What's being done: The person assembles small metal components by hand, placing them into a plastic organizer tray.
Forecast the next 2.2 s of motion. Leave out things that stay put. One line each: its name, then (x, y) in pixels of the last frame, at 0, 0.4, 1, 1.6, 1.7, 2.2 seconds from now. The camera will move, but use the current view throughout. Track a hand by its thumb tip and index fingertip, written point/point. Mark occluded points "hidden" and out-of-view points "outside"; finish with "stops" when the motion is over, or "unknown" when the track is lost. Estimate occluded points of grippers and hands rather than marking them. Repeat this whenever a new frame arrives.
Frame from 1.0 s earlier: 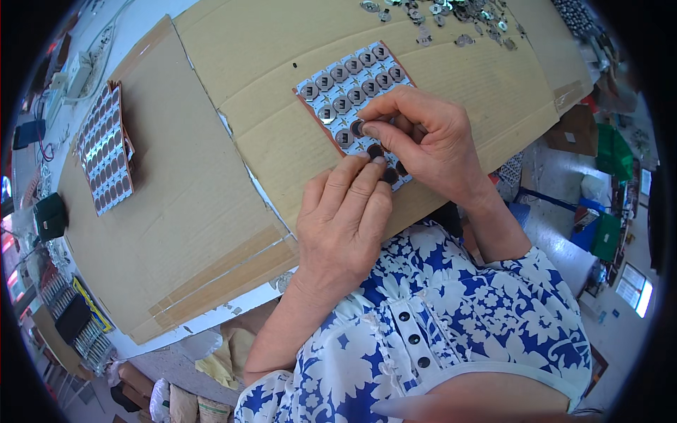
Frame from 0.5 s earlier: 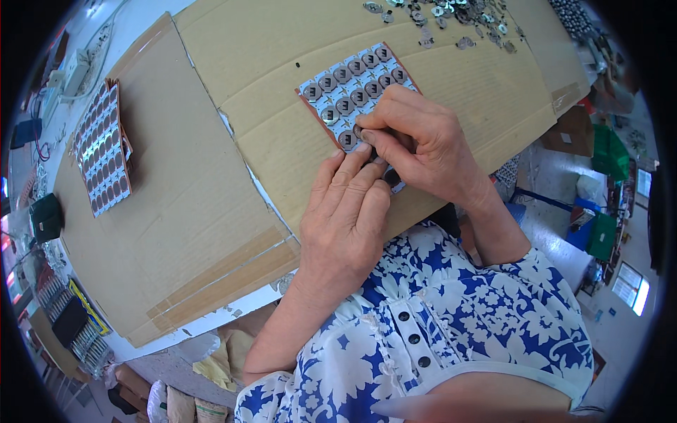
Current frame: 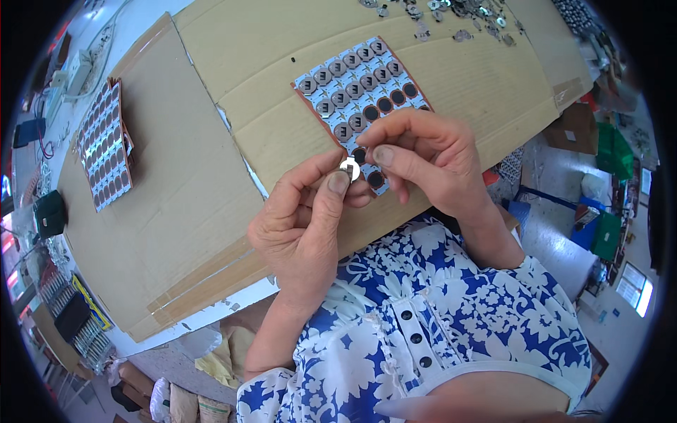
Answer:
small round metal component: (350, 169) (367, 177) (372, 116) (374, 122) stops
left hand: (340, 178)/(337, 153) (358, 188)/(343, 155) (378, 196)/(378, 159) (380, 199)/(374, 167) (379, 197)/(373, 167) (373, 192)/(366, 169)
right hand: (379, 148)/(363, 141) (377, 169)/(366, 159) (385, 118)/(384, 108) (431, 45)/(428, 34) (428, 43)/(426, 32) (431, 49)/(424, 38)

